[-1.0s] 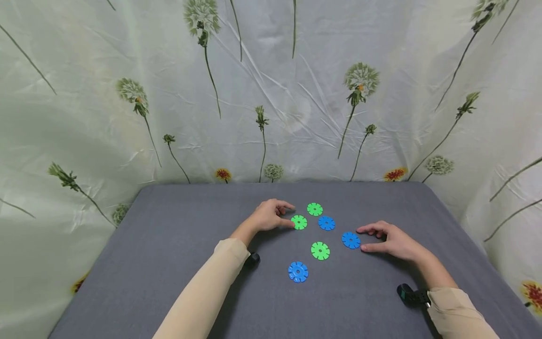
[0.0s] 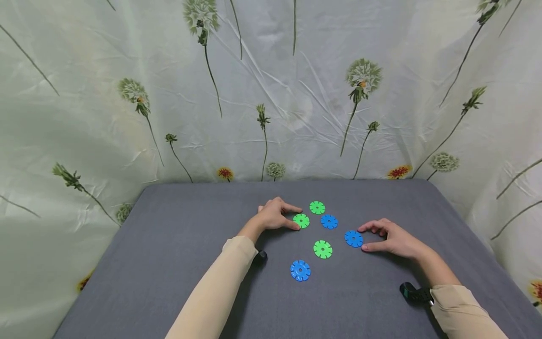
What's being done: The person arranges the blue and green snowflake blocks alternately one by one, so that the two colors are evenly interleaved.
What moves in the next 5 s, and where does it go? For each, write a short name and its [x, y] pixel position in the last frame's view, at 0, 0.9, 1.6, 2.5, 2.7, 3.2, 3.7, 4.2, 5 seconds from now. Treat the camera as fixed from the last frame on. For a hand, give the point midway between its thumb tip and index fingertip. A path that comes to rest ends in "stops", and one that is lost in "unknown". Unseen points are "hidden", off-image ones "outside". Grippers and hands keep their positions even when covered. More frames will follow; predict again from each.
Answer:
green snowflake block: [302, 221] [301, 222] [300, 222] [290, 222] [290, 222] [290, 223] [290, 222] [290, 222] [265, 215]
left hand: [300, 220] [301, 222] [300, 223] [288, 224] [289, 223] [290, 225] [291, 224] [290, 225] [266, 218]

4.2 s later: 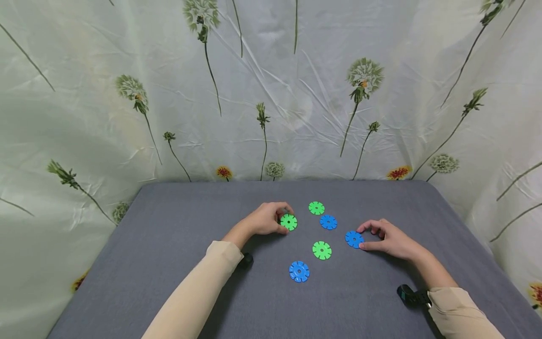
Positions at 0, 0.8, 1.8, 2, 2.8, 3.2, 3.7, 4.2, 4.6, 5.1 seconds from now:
green snowflake block: [289, 222] [264, 215] [225, 216] stops
blue snowflake block: [354, 239] [354, 239] [354, 239] [354, 239] [355, 239] [354, 239] [354, 238] [355, 238] [355, 238] [353, 227]
left hand: [289, 225] [265, 218] [224, 218] stops
right hand: [358, 242] [358, 242] [358, 242] [358, 242] [357, 243] [355, 243] [355, 240] [351, 241] [351, 241] [349, 230]

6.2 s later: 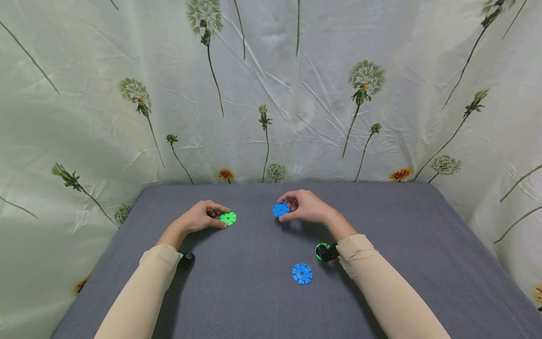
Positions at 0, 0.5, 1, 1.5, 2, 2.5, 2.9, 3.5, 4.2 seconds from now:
blue snowflake block: [281, 210] [263, 213] [255, 215] [251, 218] stops
right hand: [276, 214] [258, 216] [250, 218] [246, 219] stops

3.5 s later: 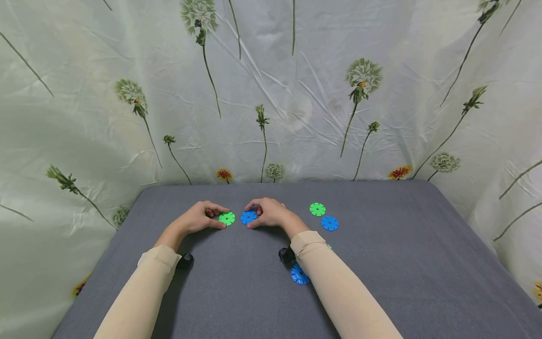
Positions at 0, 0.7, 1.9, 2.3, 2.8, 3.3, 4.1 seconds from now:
left hand: [225, 220] [225, 220] [225, 219] [232, 217] [245, 217] stops
right hand: [243, 219] [243, 220] [244, 218] [271, 206] [309, 205] [315, 210] [315, 210]

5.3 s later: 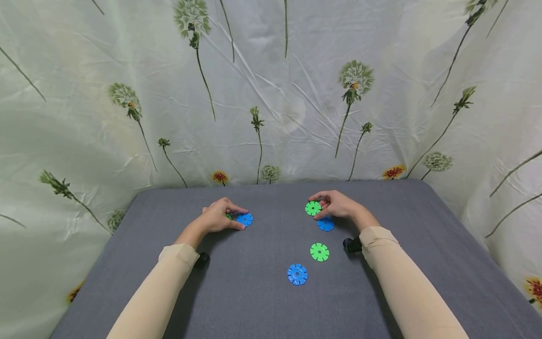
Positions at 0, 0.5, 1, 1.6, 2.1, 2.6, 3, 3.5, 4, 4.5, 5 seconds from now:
green snowflake block: [313, 208] [313, 209] [310, 208] [288, 213] [274, 219] [269, 220] stops
right hand: [309, 210] [309, 211] [306, 211] [284, 216] [270, 222] [265, 224] [263, 224] [261, 222] [260, 222] [261, 222] [267, 221]

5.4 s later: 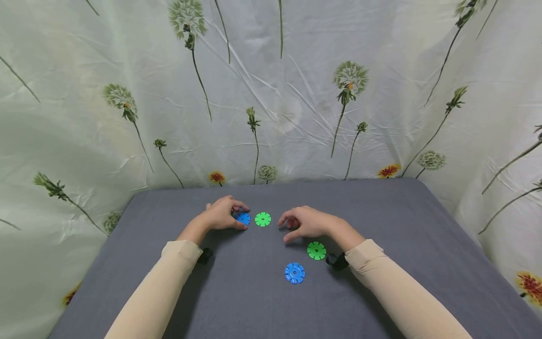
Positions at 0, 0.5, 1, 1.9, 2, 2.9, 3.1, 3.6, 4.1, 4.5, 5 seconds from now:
blue snowflake block: [295, 273] [295, 273] [295, 273] [294, 273] [294, 273] [291, 274] [291, 273] [290, 269] [290, 252] [290, 237] [289, 221]
left hand: [246, 220] [257, 219] stops
right hand: [278, 236] [285, 265] [289, 275] [289, 278] [289, 278] [285, 280] [285, 279] [285, 274] [284, 256] [284, 240] [282, 223]

